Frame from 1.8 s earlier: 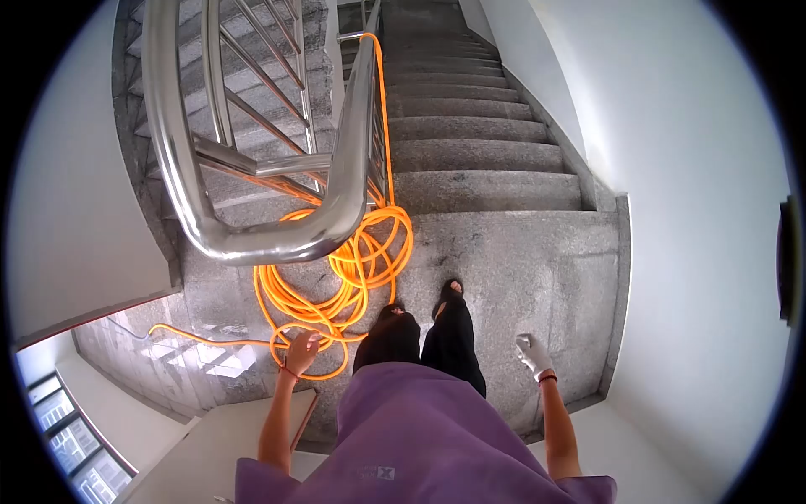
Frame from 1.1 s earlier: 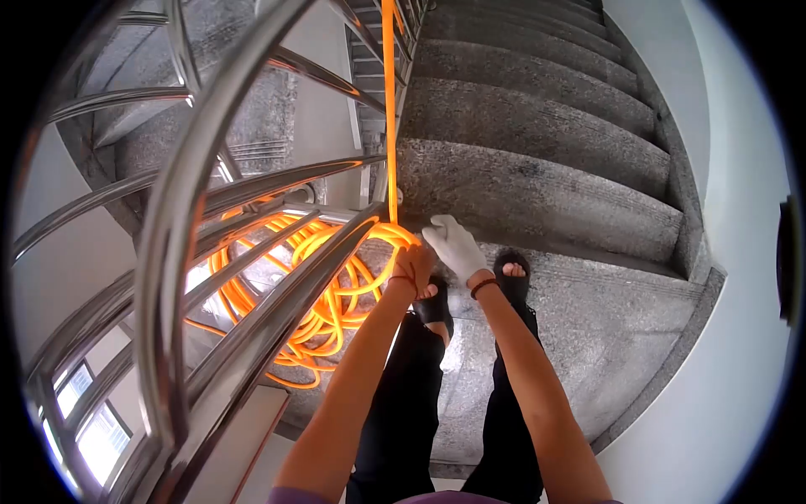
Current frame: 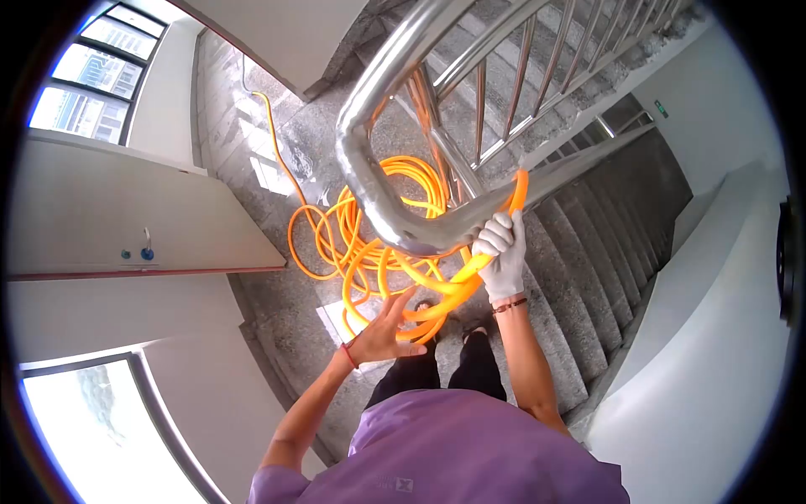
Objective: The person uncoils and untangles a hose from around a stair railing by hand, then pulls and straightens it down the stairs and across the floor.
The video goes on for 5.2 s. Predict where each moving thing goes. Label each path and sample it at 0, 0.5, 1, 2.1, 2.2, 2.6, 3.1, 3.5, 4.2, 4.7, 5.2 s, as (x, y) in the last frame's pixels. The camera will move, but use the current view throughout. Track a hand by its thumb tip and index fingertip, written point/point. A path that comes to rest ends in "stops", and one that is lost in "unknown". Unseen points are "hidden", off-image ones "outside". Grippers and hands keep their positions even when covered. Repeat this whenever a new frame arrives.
orange hose: (384, 256) (356, 243) (198, 264) (331, 268) (312, 275) (189, 288) (275, 260) (246, 258) (235, 305) (288, 283) (291, 266)
left hand: (424, 348)/(415, 291) (388, 310)/(381, 288) (120, 394)/(119, 395) (346, 316)/(356, 314) (310, 325)/(320, 327) (123, 383)/(133, 381) (267, 321)/(274, 304) (222, 282)/(229, 281) (206, 350)/(213, 335) (267, 329)/(254, 304) (287, 297)/(283, 270)
right hand: (519, 211)/(512, 229) (509, 169)/(508, 174) (352, 158)/(345, 170) (379, 274)/(372, 293) (377, 264)/(373, 293) (380, 243)/(369, 268) (328, 313)/(343, 347) (315, 305)/(326, 336) (246, 327)/(254, 296) (302, 308)/(323, 300) (308, 324)/(316, 310)

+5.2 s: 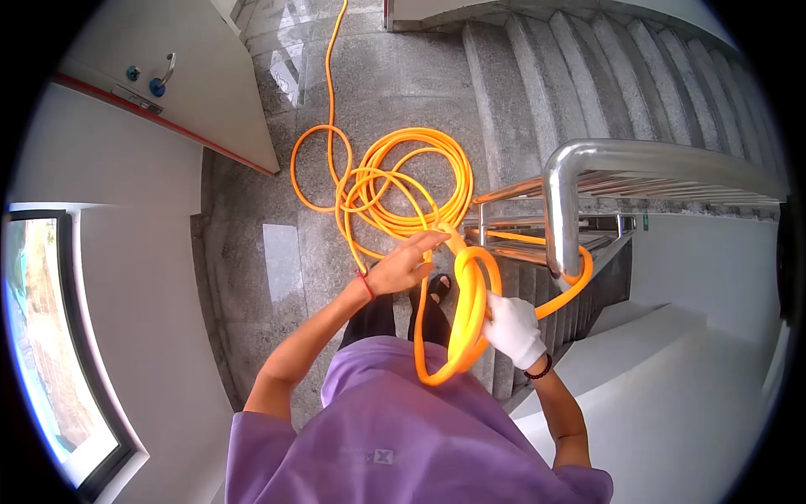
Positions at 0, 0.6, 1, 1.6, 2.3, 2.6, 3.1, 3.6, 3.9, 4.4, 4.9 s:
orange hose: (435, 227) (457, 230) (446, 257) (440, 259) (457, 268) (478, 263) (511, 259) (534, 259) (553, 243) (475, 244) (489, 260)
left hand: (437, 267)/(452, 238) (468, 282)/(466, 265) (440, 319)/(439, 317) (435, 319)/(430, 313) (437, 327)/(430, 319) (490, 360)/(482, 350) (501, 353)/(498, 321) (568, 337)/(565, 325) (545, 376)/(541, 362) (482, 303)/(474, 267) (496, 276)/(479, 266)
right hand: (473, 312)/(480, 299) (510, 316)/(513, 293) (519, 342)/(537, 325) (507, 263)/(513, 246) (517, 356)/(527, 350) (621, 315)/(618, 318) (573, 293)/(568, 287) (590, 320)/(591, 315) (693, 302)/(700, 269) (501, 271)/(511, 251) (582, 305)/(600, 294)

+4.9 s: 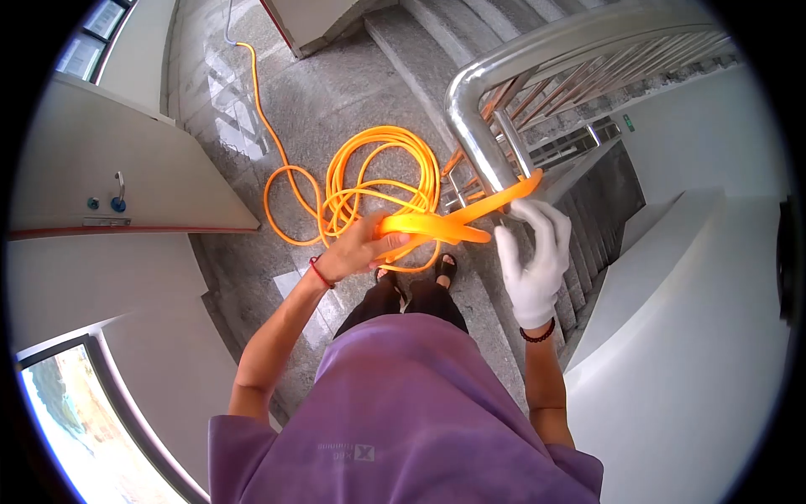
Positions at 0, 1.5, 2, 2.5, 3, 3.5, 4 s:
orange hose: (401, 224) (365, 235) (380, 230) (377, 211) (376, 220) (351, 228) (363, 222)
left hand: (408, 236)/(400, 233) (437, 276)/(441, 229) (437, 272)/(443, 224) (435, 244)/(428, 185) (452, 242)/(440, 214) (380, 290)/(378, 263) (303, 270)/(307, 261)
right hand: (506, 226)/(520, 205) (479, 292)/(488, 286) (484, 253)/(506, 220) (519, 269)/(525, 278) (449, 272)/(437, 260) (491, 214)/(478, 217) (466, 222)/(462, 221)

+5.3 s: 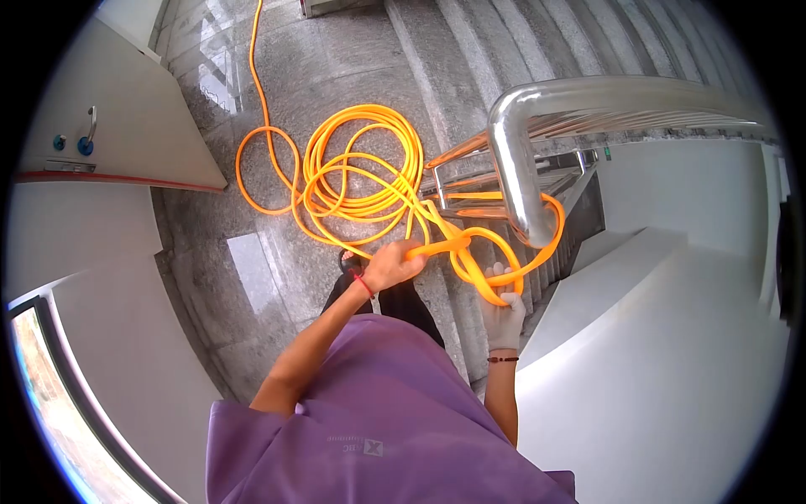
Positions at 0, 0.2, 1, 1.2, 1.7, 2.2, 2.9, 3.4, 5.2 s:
orange hose: (422, 212) (433, 220) (446, 214) (449, 215) (466, 219) (443, 213) (454, 209) (443, 220) (452, 211)
left hand: (425, 259)/(421, 255) (417, 265)/(414, 260) (450, 285)/(466, 264) (505, 294)/(523, 285) (534, 314)/(531, 306) (506, 342)/(522, 323) (519, 253)/(508, 247) (520, 255)/(511, 248) (520, 261)/(514, 258)
right hand: (505, 297)/(507, 269) (494, 307)/(489, 278) (507, 314)/(514, 294) (509, 316)/(516, 295) (534, 344)/(539, 336) (498, 266)/(490, 278) (572, 331)/(559, 333) (589, 421)/(577, 414) (592, 472)/(593, 470)

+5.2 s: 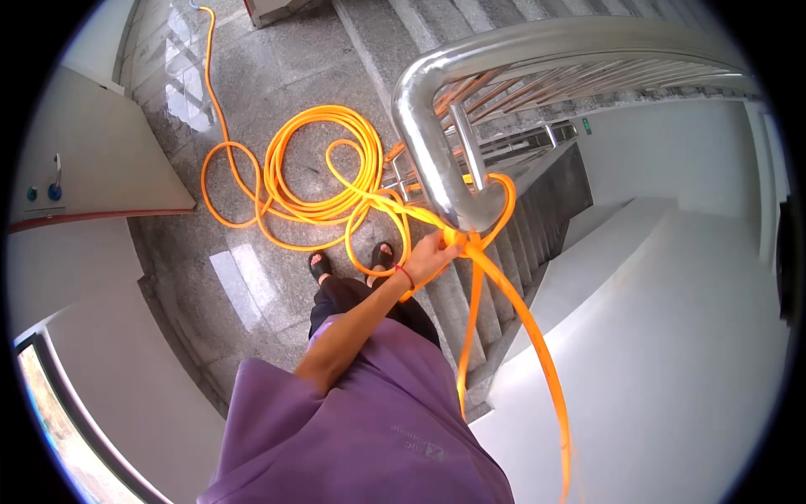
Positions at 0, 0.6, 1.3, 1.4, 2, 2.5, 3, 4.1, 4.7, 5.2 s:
orange hose: (390, 204) (384, 207) (374, 213) (357, 218) (330, 211) (308, 199) (282, 209) (357, 227) (343, 252) (282, 405)
left hand: (460, 249)/(456, 246) (449, 242)/(442, 242) (454, 268)/(458, 252) (454, 266)/(458, 250) (441, 257)/(442, 235) (403, 243)/(392, 239) (333, 265)/(334, 263) (291, 228)/(286, 225) (264, 271)/(272, 278) (267, 488)/(269, 500)
right hand: (585, 469)/(586, 465) (503, 342)/(505, 352) (382, 239)/(389, 230) (378, 212)/(395, 206) (308, 204)/(316, 200) (307, 189)/(315, 178) (264, 148)/(269, 142) (409, 306)/(415, 291) (339, 396)/(336, 384) (313, 393)/(315, 395)

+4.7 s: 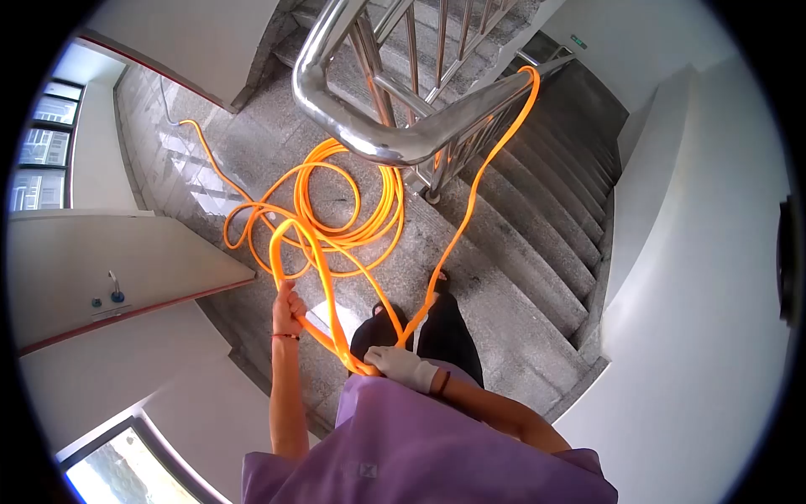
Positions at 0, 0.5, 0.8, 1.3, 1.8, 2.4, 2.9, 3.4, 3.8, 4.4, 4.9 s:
orange hose: (334, 239) (240, 352) (284, 197) (239, 212) (230, 196) (364, 108) (392, 165) (393, 176) (392, 158) (426, 54) (476, 51)
left hand: (279, 283)/(289, 286) (222, 426)/(215, 431) (285, 285)/(297, 287) (290, 292)/(311, 306) (302, 251)/(294, 246) (324, 162)/(314, 158) (332, 206)/(323, 202) (308, 199)/(305, 196) (301, 205)/(307, 203) (321, 159)/(318, 142) (277, 177)/(275, 177)
right hand: (371, 376)/(366, 365) (302, 359)/(306, 361) (429, 351)/(432, 363) (343, 160)/(336, 166) (383, 84)/(375, 95) (386, 158)/(372, 166) (382, 157)/(374, 167) (411, 140)/(390, 149) (427, 101)/(418, 100) outside outside

